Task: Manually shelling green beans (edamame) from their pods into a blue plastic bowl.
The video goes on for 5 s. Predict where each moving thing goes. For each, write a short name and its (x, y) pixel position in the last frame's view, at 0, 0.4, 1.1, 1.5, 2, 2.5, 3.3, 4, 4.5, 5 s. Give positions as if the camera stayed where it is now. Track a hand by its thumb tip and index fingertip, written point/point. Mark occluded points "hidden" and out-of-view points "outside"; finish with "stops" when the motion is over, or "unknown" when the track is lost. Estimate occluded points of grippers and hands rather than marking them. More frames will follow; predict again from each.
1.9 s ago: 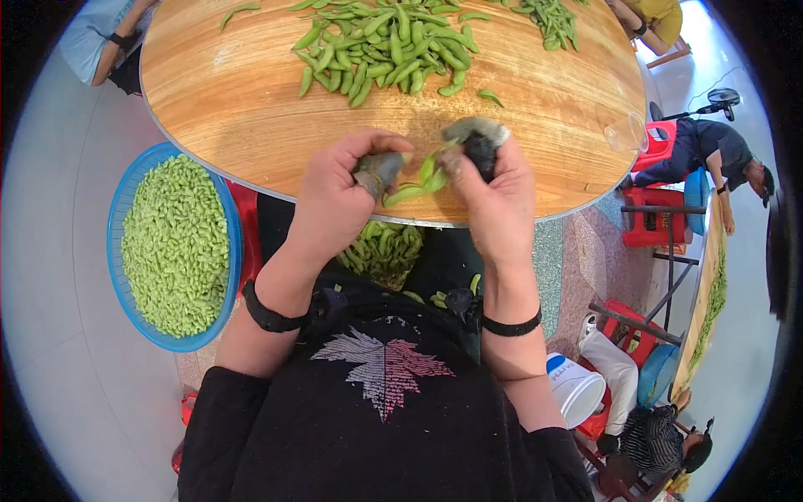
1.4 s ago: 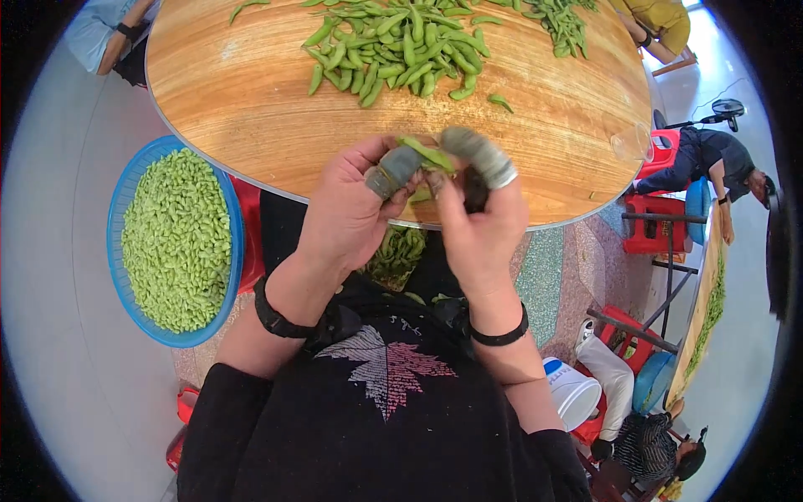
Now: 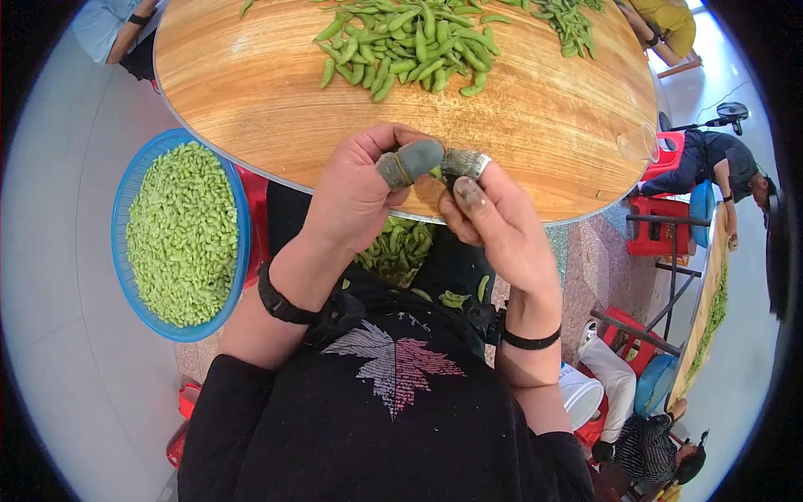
small black-handled knife: (452, 184) hidden hidden hidden hidden hidden (471, 186) (468, 213) (479, 206) (475, 204)
green edamame pod: (437, 172) (441, 170) (448, 167) (435, 175) (413, 149) hidden hidden hidden hidden hidden
green edamame pod: (476, 87) (476, 87) (476, 87) (476, 87) (476, 87) (482, 81) (456, 149) (448, 176) (440, 156) (440, 146)
handful of shelled green beans: hidden (392, 168) (390, 176) (390, 173) hidden hidden hidden hidden (415, 157) (408, 157)
left hand: (430, 150)/(431, 149) (440, 160)/(431, 158) (439, 179)/(429, 165) (432, 181)/(429, 166) (400, 154)/(407, 130) (445, 200)/(461, 180) (443, 130)/(440, 135) (452, 157)/(455, 152) (455, 180)/(452, 155) (442, 163)/(443, 150)
right hand: (456, 184)/(446, 195) (447, 193)/(453, 189) (440, 198)/(446, 202) (448, 190)/(446, 199) (445, 200)/(444, 194) (473, 98)/(496, 105) (478, 162)/(457, 171) (461, 183)/(449, 187) (467, 172)/(454, 180) (468, 170)/(455, 180)

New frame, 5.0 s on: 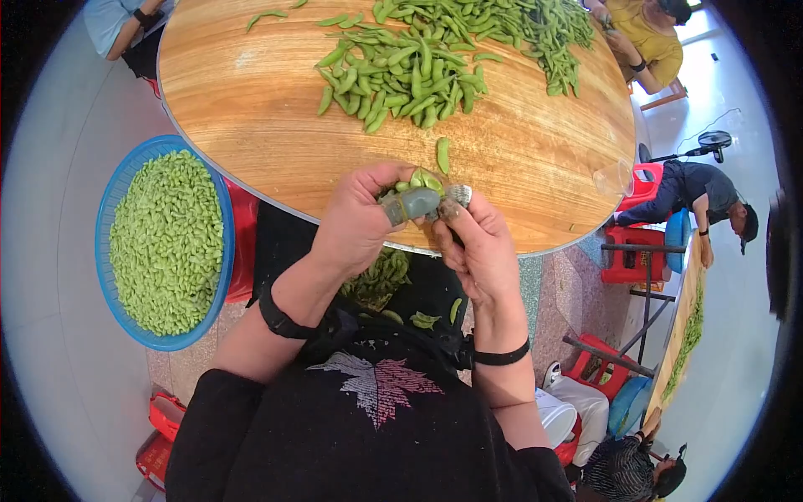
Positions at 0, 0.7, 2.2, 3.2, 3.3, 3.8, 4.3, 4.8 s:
small black-handled knife: (455, 235) (467, 209) (444, 237) (448, 132) (462, 163) (437, 137) (451, 227) (451, 248)
green edamame pod: (428, 181) (440, 263) hidden hidden hidden hidden hidden hidden
green edamame pod: (443, 154) (443, 154) (423, 207) (414, 181) (408, 189) (395, 241) stops
green edamame pod: hidden hidden hidden (433, 121) (427, 138) (430, 129) (427, 192) (430, 214)
handful of shelled green beans: (398, 188) hidden hidden hidden hidden (361, 204) hidden hidden
left hand: (428, 197)/(430, 183) (395, 198)/(410, 176) (417, 184)/(424, 179) (396, 188)/(417, 165) (400, 192)/(419, 174) (380, 167)/(391, 160) (416, 170)/(420, 161) (416, 187)/(423, 178)
right hand: (451, 203)/(439, 212) (443, 228)/(436, 210) (440, 211)/(429, 224) (440, 131)/(454, 140) (437, 163)/(445, 168) (425, 144)/(448, 148) (446, 202)/(435, 215) (444, 213)/(427, 213)

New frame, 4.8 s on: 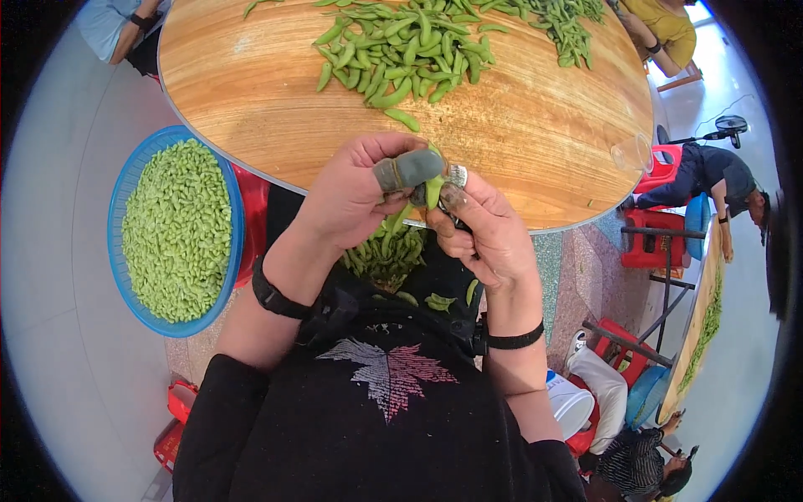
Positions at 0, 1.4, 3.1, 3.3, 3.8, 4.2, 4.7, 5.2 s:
small black-handled knife: (459, 223) (462, 153) (453, 204) (429, 123) (426, 171) (412, 202) (439, 141) (457, 101)
green edamame pod: (434, 187) (414, 128) (454, 251) hidden hidden hidden hidden hidden
green edamame pod: (403, 119) (403, 119) (403, 119) (406, 116) (391, 174) (376, 154) (395, 160) (402, 183)
left hand: (418, 159)/(426, 150) (437, 150)/(434, 117) (284, 160)/(290, 143) (166, 197)/(162, 177) (373, 173)/(390, 146) (366, 147)/(362, 137) (407, 177)/(412, 165) (392, 187)/(416, 174)
right hand: (450, 186)/(433, 187) (448, 141)/(452, 148) (440, 166)/(438, 152) (410, 128)/(428, 126) (404, 174)/(394, 180) (409, 178)/(389, 187) (427, 182)/(415, 189) (448, 105)/(472, 107)

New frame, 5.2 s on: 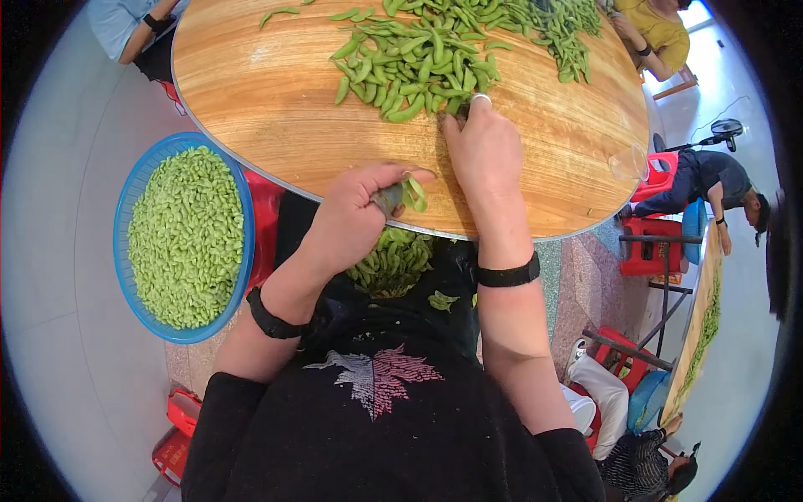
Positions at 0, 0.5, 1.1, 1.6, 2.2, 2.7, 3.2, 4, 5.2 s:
small black-handled knife: (462, 115) (466, 185) (452, 214) (456, 198) (461, 180) (466, 151) (468, 169) (456, 203) hidden
green edamame pod: (455, 104) (439, 145) (425, 176) (410, 153) (421, 182) hidden hidden hidden hidden
green edamame pod: hidden hidden hidden hidden (434, 115) (434, 115) (439, 159) (419, 149) (422, 166)
left hand: (403, 198)/(427, 185) (432, 167)/(434, 149) (414, 169)/(416, 160) (404, 175)/(415, 150) (423, 194)/(417, 161) (387, 166)/(388, 136) (436, 189)/(439, 143) (432, 161)/(433, 153) (423, 176)/(437, 160)
right hand: (454, 119)/(476, 122) (443, 179)/(444, 177) (445, 183)/(430, 185) (443, 154)/(438, 161) (439, 173)/(444, 179) (447, 158)/(459, 151) (445, 162)/(438, 165) (455, 180)/(436, 187) (444, 188)/(437, 203)

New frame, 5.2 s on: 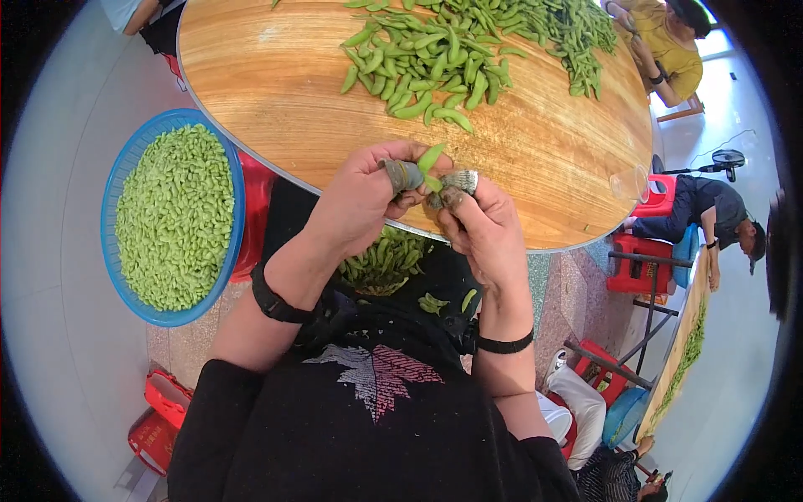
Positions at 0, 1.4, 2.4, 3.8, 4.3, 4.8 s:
small black-handled knife: hidden (466, 226) (461, 224) (475, 182) (467, 241) (473, 149)
green edamame pod: (429, 166) (425, 251) hidden hidden hidden hidden
green edamame pod: (454, 118) (454, 118) (441, 159) (446, 165) (447, 161) hidden
left hand: (429, 176)/(445, 161) (389, 160)/(392, 151) (435, 166)/(437, 151) (426, 191)/(443, 149) (433, 199)/(452, 170) (382, 166)/(386, 157)
right hand: (449, 190)/(440, 205) (449, 204)/(442, 192) (466, 190)/(443, 199) (450, 176)/(443, 181) (464, 164)/(463, 171) (441, 152)/(444, 149)

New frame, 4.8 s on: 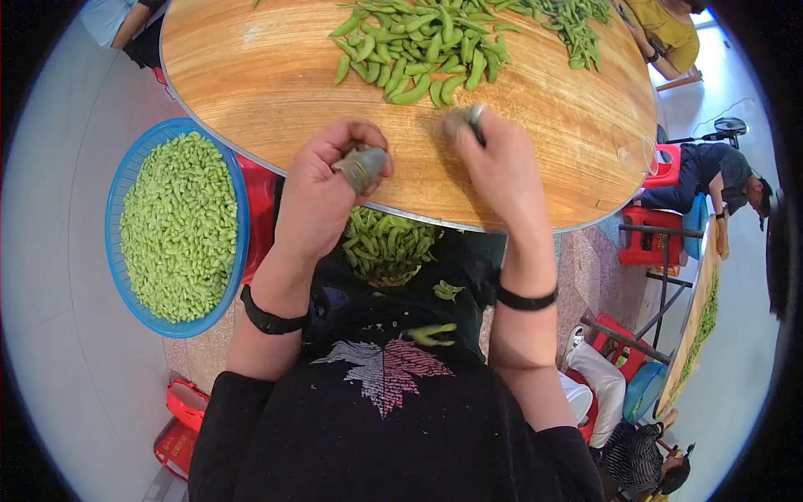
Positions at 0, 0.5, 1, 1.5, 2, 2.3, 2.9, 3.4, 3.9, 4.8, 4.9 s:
small black-handled knife: (477, 131) (475, 151) (464, 201) (471, 213) (470, 161) (475, 158) (485, 151) (491, 139) (460, 102) (444, 191) (442, 187)
green edamame pod: (450, 88) (446, 148) (434, 166) (447, 179) (432, 122) (437, 115) (450, 158) (448, 162) hidden hidden hidden
short green edamame pod: (435, 93) (435, 93) (435, 93) (435, 93) (435, 93) (435, 93) (435, 93) (435, 93) (444, 98) (429, 135) (427, 144)
handful of shelled green beans: (400, 185) (394, 190) (378, 152) hidden hidden hidden hidden (408, 160) (358, 156) hidden hidden
left hand: (384, 157)/(388, 146) (421, 145)/(437, 131) (430, 150)/(418, 135) (424, 155)/(437, 143) (439, 150)/(441, 126) (435, 143)/(429, 100) (450, 180)/(466, 138) (425, 185)/(435, 162) (397, 155)/(406, 128) (414, 147)/(423, 135) (409, 150)/(419, 138)
right hand: (444, 137)/(447, 133) (460, 153)/(447, 153) (464, 170)/(443, 185) (463, 180)/(442, 181) (456, 150)/(453, 151) (479, 131)/(466, 138) (466, 152)/(463, 143) (471, 145)/(471, 139) (451, 110)/(469, 112) (442, 166)/(416, 152) (442, 162)/(417, 150)

